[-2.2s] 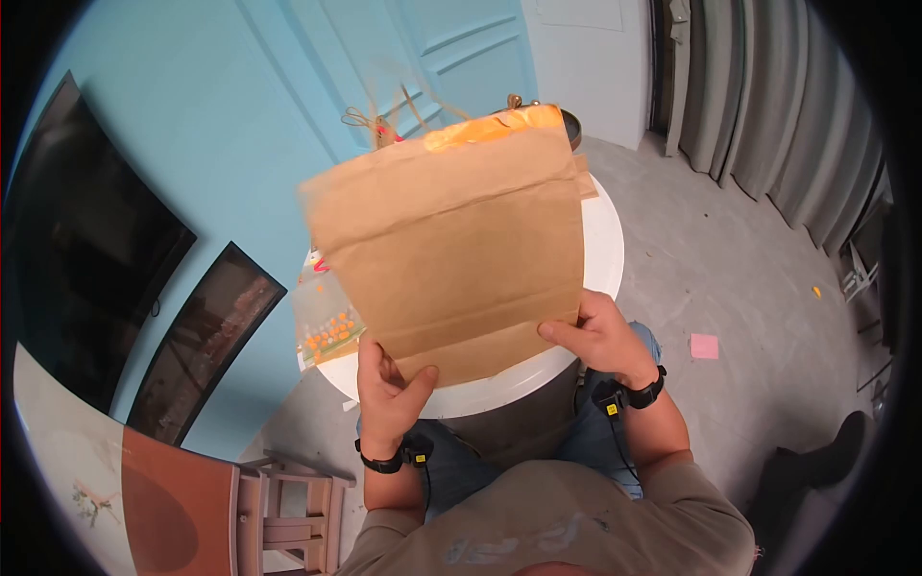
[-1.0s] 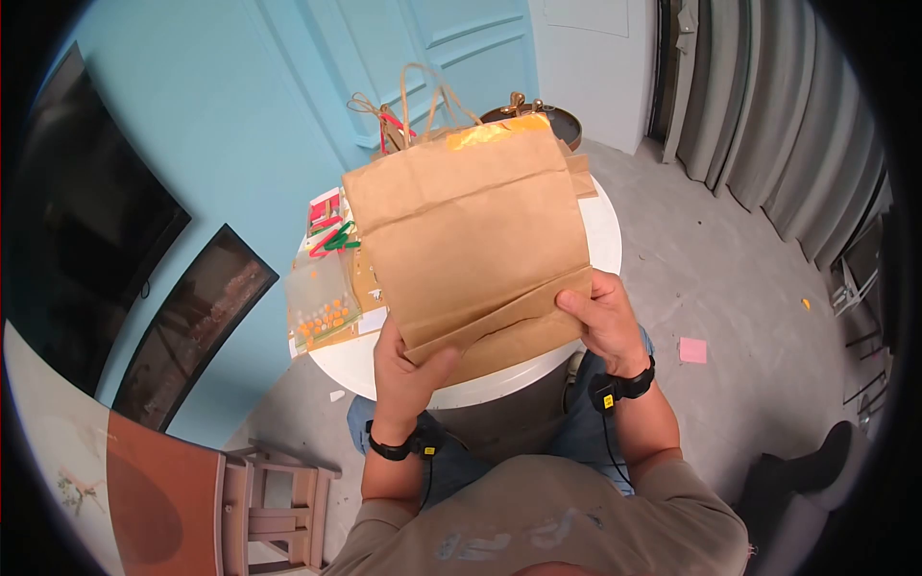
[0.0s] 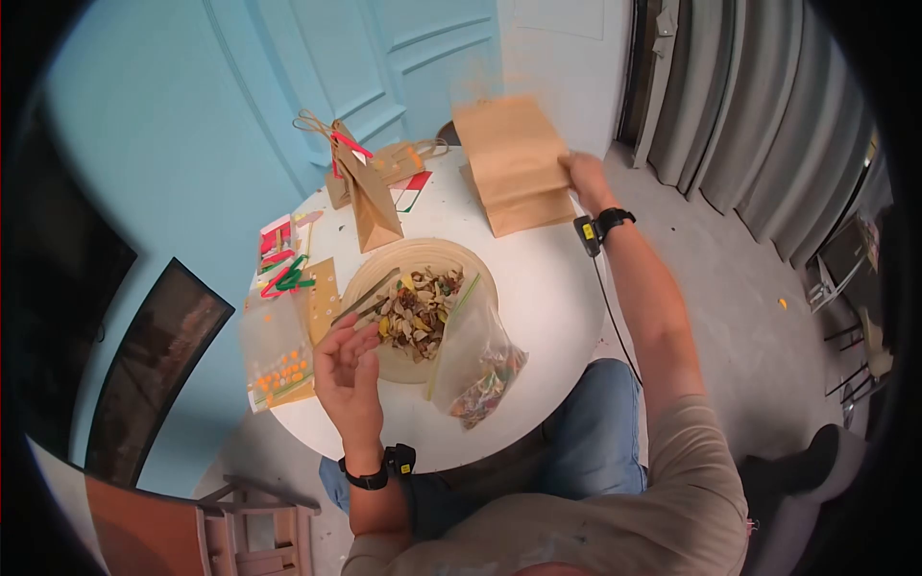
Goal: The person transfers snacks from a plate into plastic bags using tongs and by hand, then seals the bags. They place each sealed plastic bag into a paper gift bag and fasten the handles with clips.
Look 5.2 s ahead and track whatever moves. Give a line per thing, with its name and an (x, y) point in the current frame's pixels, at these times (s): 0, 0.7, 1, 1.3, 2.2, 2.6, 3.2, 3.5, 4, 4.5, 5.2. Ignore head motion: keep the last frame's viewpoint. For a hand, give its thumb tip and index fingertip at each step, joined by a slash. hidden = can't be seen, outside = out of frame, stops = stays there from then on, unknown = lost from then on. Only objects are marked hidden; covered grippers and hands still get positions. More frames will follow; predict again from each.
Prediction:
brown paper bag with orange tape: (516, 163) (515, 191) (516, 189) (516, 193) (491, 218) stops
clear zip bag with green-yellow seal: (475, 357) (475, 357) (475, 357) (475, 357) (476, 358) (475, 389) (479, 384) (479, 387) (464, 400) (416, 442) (427, 363)
left hand: (365, 349)/(351, 329) (345, 391)/(330, 371) outside outside (399, 374)/(393, 379) (451, 422)/(447, 413) (385, 400)/(383, 409) (410, 417)/(394, 408) (464, 462)/(444, 465) (361, 448)/(363, 464) (436, 406)/(428, 426)
right hand: (560, 159)/(556, 164) (560, 190)/(564, 191) (564, 177)/(570, 172) (566, 173)/(572, 163) (443, 335)/(462, 361) (431, 398)/(455, 415) (508, 377)/(523, 398) (502, 390)/(522, 415) (516, 401)/(506, 414) (525, 515)/(474, 416) (562, 443)/(481, 375)

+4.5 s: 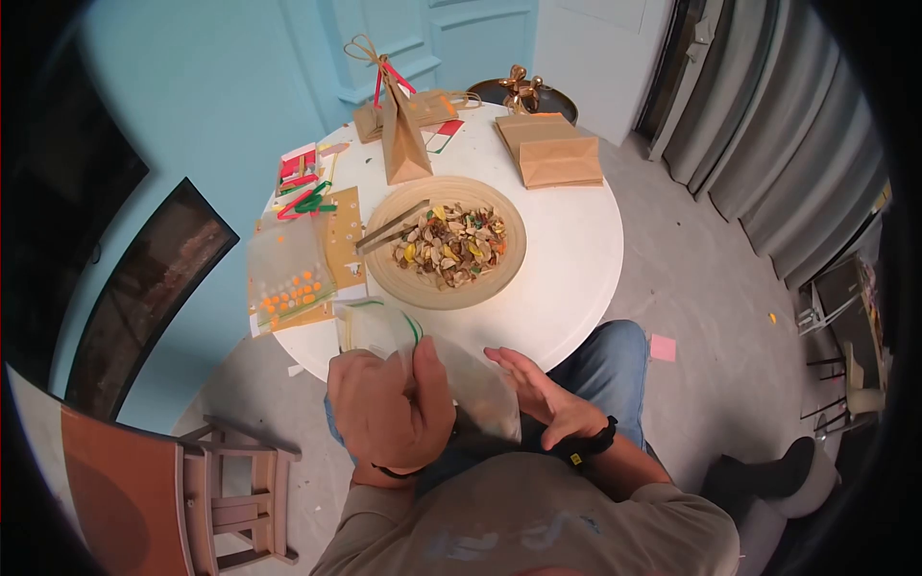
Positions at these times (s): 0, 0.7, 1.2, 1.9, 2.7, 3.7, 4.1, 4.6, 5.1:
clear zip bag with green-yellow seal: (439, 367) (462, 294) (509, 274) (542, 170) (431, 179) (446, 167) (429, 185) (413, 206) (385, 201)
metal tongs: (392, 226) (392, 226) (392, 226) (406, 218) (364, 222) (386, 240) (356, 288) stops
left hand: (415, 342)/(416, 360) (521, 283)/(512, 303) (554, 253)/(543, 271) (392, 249)/(380, 227) (355, 249)/(344, 244) (383, 266)/(364, 258) (402, 249)/(388, 240) (324, 238)/(334, 243) (300, 240)/(308, 242)
right hand: (554, 447)/(502, 345) (599, 367)/(514, 303) (591, 372)/(515, 290) (601, 152)/(586, 146) (408, 158)/(436, 121) (424, 129)/(461, 100) (410, 132)/(460, 128) (488, 152)/(489, 148) (496, 181)/(493, 180)

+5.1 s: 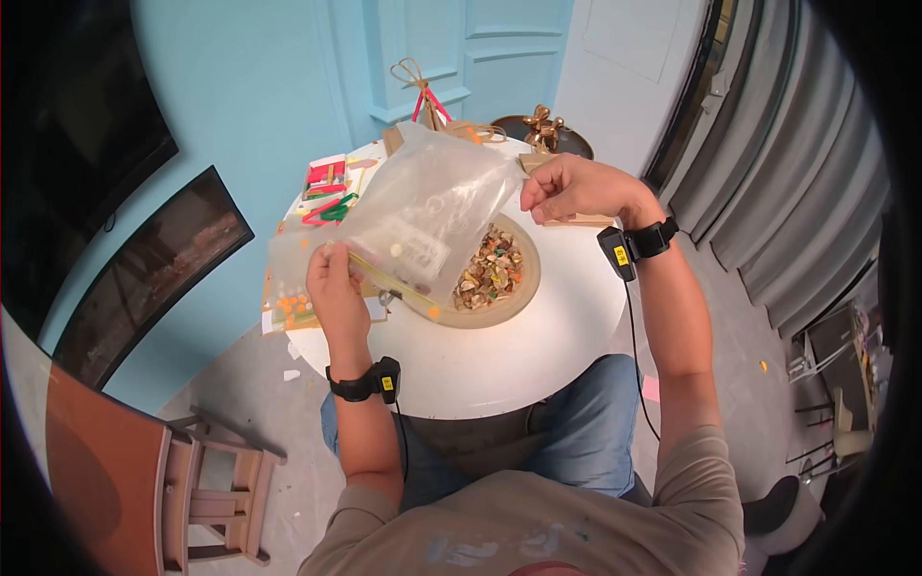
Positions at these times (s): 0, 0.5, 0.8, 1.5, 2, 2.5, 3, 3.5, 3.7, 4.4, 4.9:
clear zip bag with green-yellow seal: (428, 219) (455, 194) (444, 202) (458, 174) (442, 190) (440, 221) (472, 265) (449, 255) (456, 258) (470, 232) (366, 238)
left hand: (338, 244)/(345, 247) (407, 257)/(396, 234) (416, 258)/(398, 229) (410, 255)/(400, 240) (392, 244)/(404, 245) (392, 255)/(393, 247) (419, 270)/(422, 271) (391, 255)/(402, 262) (396, 256)/(401, 260) (435, 262)/(446, 245) (328, 219)/(330, 219)
right hand: (532, 214)/(528, 213) (502, 158)/(497, 177) (488, 167)/(482, 188) (510, 149)/(506, 162) (512, 168)/(508, 182) (541, 207)/(515, 203) (548, 186)/(540, 196) (549, 204)/(534, 203) (526, 239)/(521, 233) (546, 247)/(541, 236) (514, 302)/(515, 310)

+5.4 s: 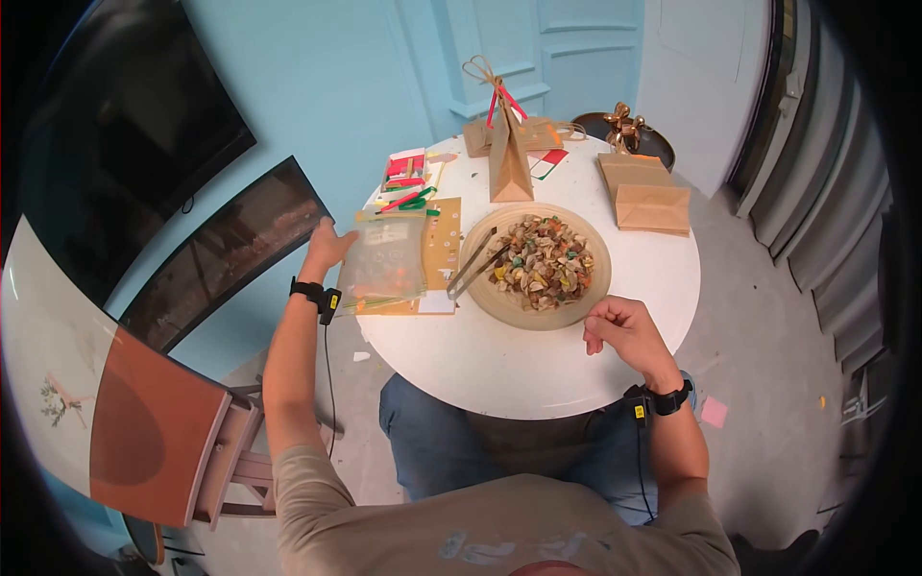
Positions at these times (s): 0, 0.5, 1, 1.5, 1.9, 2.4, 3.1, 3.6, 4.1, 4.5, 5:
brown paper bag with folded note: (507, 154) (507, 154) (507, 154) (507, 154) (501, 155) (499, 104) (538, 331) (614, 326) (679, 338) (635, 340) (573, 369)
pink sealing clip: (504, 102) (504, 102) (504, 102) (504, 102) (495, 100) (497, 60) (525, 193) (351, 186) (400, 213) stops
left hand: (355, 232)/(344, 233) (421, 268)/(399, 237) (418, 261)/(397, 231) (398, 236)/(395, 251) (328, 252)/(345, 273) (334, 253)/(341, 260) (532, 198)/(514, 183) (313, 169)/(316, 156) (381, 207)/(386, 211) (379, 203)/(380, 210) (487, 307)/(485, 274)
right hand: (588, 323)/(587, 330) (582, 330)/(582, 337) (595, 321)/(594, 331) (507, 139)/(530, 145) (491, 123)/(511, 126) (527, 72)/(524, 88) (614, 258)/(621, 304) (706, 307)/(697, 338) (746, 340)/(730, 361) (715, 347)/(699, 369) (615, 391)/(627, 404)

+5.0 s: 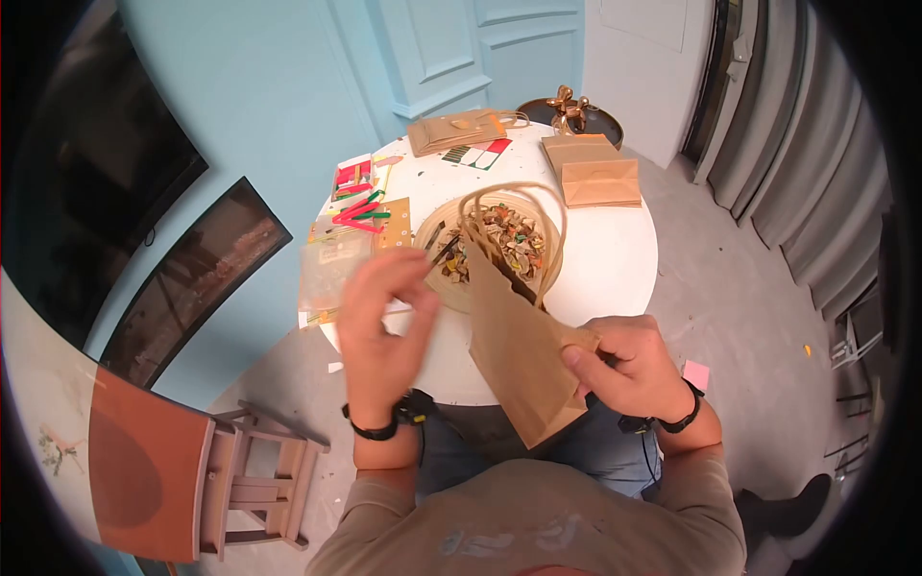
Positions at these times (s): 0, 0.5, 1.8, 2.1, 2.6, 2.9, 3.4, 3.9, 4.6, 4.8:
brown paper bag with folded note: (526, 346) (515, 372) (497, 343) (505, 370) (485, 358) (457, 360) (440, 350) (427, 382) (433, 300) (438, 269)
zip bag of snacks with orange print: hidden hidden hidden hidden (687, 163) (669, 201) (591, 250) (583, 247) stops
left hand: (427, 294)/(420, 262) (509, 363)/(525, 342) (459, 412)/(440, 391) (456, 414)/(445, 395) (442, 398)/(434, 378) (407, 366)/(409, 348) (372, 351)/(392, 332) (300, 374)/(345, 322) (319, 319)/(352, 280) (362, 347)/(365, 287)
right hand: (567, 360)/(583, 372) (553, 436)/(558, 365) (544, 405)/(572, 393) (518, 389)/(544, 383) (831, 103)/(794, 34) (682, 137)/(675, 152) (599, 230)/(605, 247) (554, 363)/(542, 289) (544, 308)/(536, 301) (560, 292)/(553, 282)

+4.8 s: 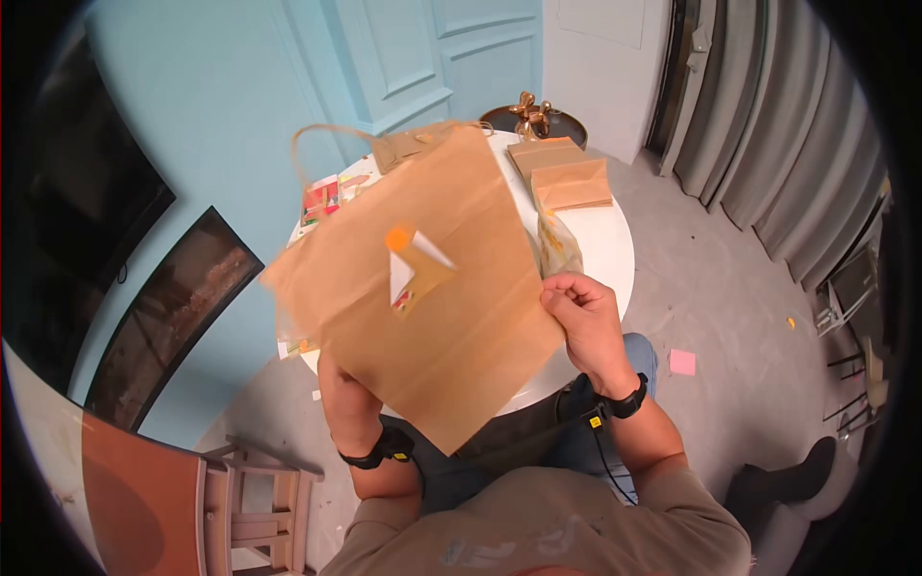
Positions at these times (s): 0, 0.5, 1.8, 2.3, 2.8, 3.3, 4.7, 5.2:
brown paper bag with folded note: (418, 288) (427, 291) (553, 171) stops
zip bag of snacks with orange print: (559, 245) (559, 245) (559, 245) (559, 245) (559, 245) (558, 259) (540, 321) (493, 350)
metal tongs: (408, 268) (408, 268) (408, 268) (408, 268) (408, 268) (408, 268) (343, 290) (353, 286)
left hand: (349, 375)/(346, 313) (384, 372)/(371, 324) (432, 292)/(424, 261) (423, 293)/(415, 263) (422, 315)/(414, 268) (442, 316)/(434, 285) (335, 309)/(316, 303) (491, 335)/(492, 349)
right hand: (543, 299)/(534, 289) (543, 353)/(525, 294) (586, 179)/(586, 173) (598, 160)/(598, 151) (565, 188)/(575, 211) (575, 260)/(592, 274) (553, 315)/(558, 323) (500, 376)/(507, 375)

